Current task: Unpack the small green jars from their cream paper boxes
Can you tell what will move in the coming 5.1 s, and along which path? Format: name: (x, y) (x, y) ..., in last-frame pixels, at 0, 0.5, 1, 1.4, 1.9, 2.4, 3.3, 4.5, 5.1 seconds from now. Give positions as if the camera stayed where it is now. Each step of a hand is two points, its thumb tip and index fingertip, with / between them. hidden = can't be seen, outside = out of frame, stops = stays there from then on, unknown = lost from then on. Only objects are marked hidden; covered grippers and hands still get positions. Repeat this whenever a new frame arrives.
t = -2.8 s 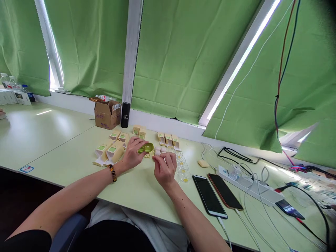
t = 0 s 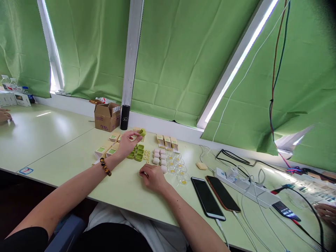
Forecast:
green square jar cap: (142, 133) (139, 162) (138, 163) (137, 163) (137, 163) (137, 163) (137, 163) (137, 163) hidden
cream paper box with green label: (141, 135) (141, 135) (141, 135) (141, 135) (141, 135) (142, 135) (156, 153) stops
left hand: (143, 137)/(141, 138) (137, 164)/(135, 169) (136, 166)/(134, 169) (136, 155)/(136, 155) (138, 138)/(141, 132) (141, 139)/(142, 135) (152, 146)/(147, 141) (144, 149)/(144, 144) (146, 152)/(149, 150)
right hand: (144, 174)/(140, 175) (143, 178)/(139, 180) (143, 179)/(139, 180) (142, 179)/(139, 180) (140, 179)/(138, 180) (139, 180)/(138, 180) (149, 160)/(158, 150) (151, 164)/(159, 150) (154, 161)/(166, 148)

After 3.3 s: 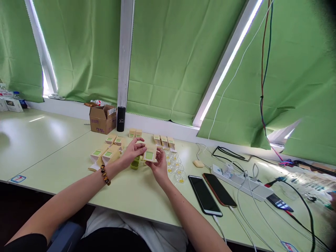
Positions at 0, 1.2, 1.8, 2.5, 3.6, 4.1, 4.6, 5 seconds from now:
left hand: (147, 147)/(143, 142) (140, 150)/(140, 145) (142, 153)/(145, 151) (151, 160)/(147, 150) (142, 158)/(144, 148) (142, 158)/(150, 153) stops
right hand: (146, 161)/(154, 150) (147, 165)/(155, 151) (150, 162)/(162, 148) (148, 164)/(152, 151) (152, 161)/(157, 151) (151, 162)/(154, 151) stops

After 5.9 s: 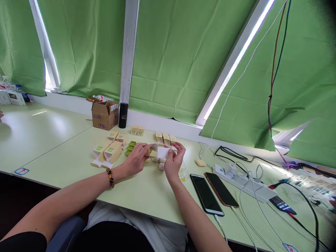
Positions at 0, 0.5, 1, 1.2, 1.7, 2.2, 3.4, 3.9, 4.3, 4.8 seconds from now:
cream paper box with green label: (154, 152) (152, 149) (151, 147) (149, 147) (153, 148) (151, 151) (142, 142) (139, 137) (140, 136) (146, 142)
green jar cap with white insert: hidden hidden hidden hidden hidden hidden (157, 150) (148, 162) (146, 168) (146, 169)
clear plastic jar base: hidden hidden hidden hidden hidden hidden (154, 152) (146, 167) (145, 173) (145, 174)
left hand: (146, 156)/(154, 146) (144, 154)/(151, 141) (144, 153)/(149, 139) (143, 152)/(147, 138) (144, 153)/(151, 141) (145, 156)/(158, 151) (136, 146)/(147, 137) (139, 139)/(136, 129) (136, 136)/(137, 134) (141, 140)/(142, 137)
right hand: (171, 148)/(174, 143) (164, 157)/(157, 145) (162, 156)/(155, 151) (160, 158)/(152, 157) (162, 155)/(158, 149) (156, 153)/(155, 154) (163, 148)/(163, 150) (150, 160)/(150, 160) (149, 166)/(147, 166) (152, 154)/(152, 153)

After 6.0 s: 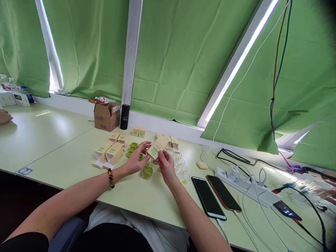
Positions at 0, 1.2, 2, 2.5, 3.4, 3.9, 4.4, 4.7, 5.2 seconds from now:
cream paper box with green label: (157, 148) (157, 147) (156, 148) (158, 147) (156, 149) (157, 149) (156, 151) (154, 146) (156, 157)
left hand: (151, 157)/(152, 144) (147, 159)/(150, 144) (150, 157)/(151, 143) (150, 159)/(152, 146) (151, 157)/(151, 145) (149, 153)/(150, 151) (152, 153)/(151, 155) (149, 150)/(148, 151) (144, 153)/(148, 153)
right hand: (159, 151)/(157, 149) (158, 151)/(157, 149) (158, 151)/(157, 150) (160, 150)/(159, 150) (160, 150)/(157, 151) (159, 151)/(158, 151) (156, 154)/(157, 151) (158, 153)/(160, 149) (156, 156)/(165, 146)

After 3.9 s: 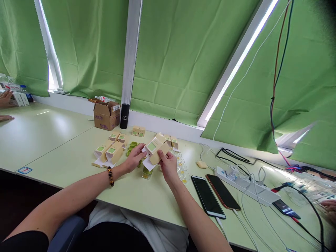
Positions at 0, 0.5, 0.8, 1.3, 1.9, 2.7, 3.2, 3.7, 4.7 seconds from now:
cream paper box with green label: (156, 148) (155, 150) (154, 145) (155, 156) (157, 155) (150, 132) (153, 137) stops
left hand: (149, 152)/(149, 151) (151, 152)/(151, 154) (149, 149)/(148, 150) (144, 153)/(148, 152) (147, 153)/(148, 154) (147, 132)/(142, 139) (152, 132)/(149, 135) unknown
right hand: (159, 150)/(158, 150) (156, 153)/(157, 150) (158, 152)/(160, 148) (156, 155)/(164, 145) (159, 153)/(161, 147) (169, 148)/(168, 148) (167, 149)/(165, 151) (163, 151)/(161, 153) (160, 152)/(161, 147)

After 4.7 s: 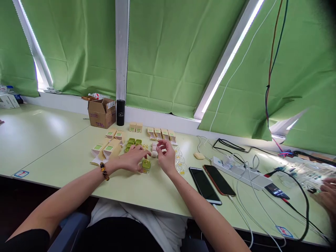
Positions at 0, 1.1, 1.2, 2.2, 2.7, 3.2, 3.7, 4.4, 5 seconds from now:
green jar cap with white insert: (146, 165) (151, 147) (153, 146) (146, 145) (148, 154) (148, 160) (147, 161) (146, 152) (138, 141)
clear plastic jar base: (145, 170) (150, 152) (152, 151) (147, 151) (148, 158) (148, 163) (148, 167) (149, 156) (152, 152)
left hand: (145, 172)/(150, 159) (147, 150)/(147, 143) (146, 151)/(147, 145) (152, 151)/(150, 147) (152, 162)/(150, 150) (151, 169)/(151, 159) (150, 165)/(150, 163) (146, 148)/(147, 149) (137, 136)/(135, 139)
right hand: (157, 147)/(158, 142) (157, 150)/(155, 147) (157, 150)/(156, 146) (156, 156)/(153, 147) (155, 153)/(154, 149) (151, 157)/(150, 159) (151, 158)/(150, 158) (146, 158)/(149, 148) (153, 157)/(154, 149)

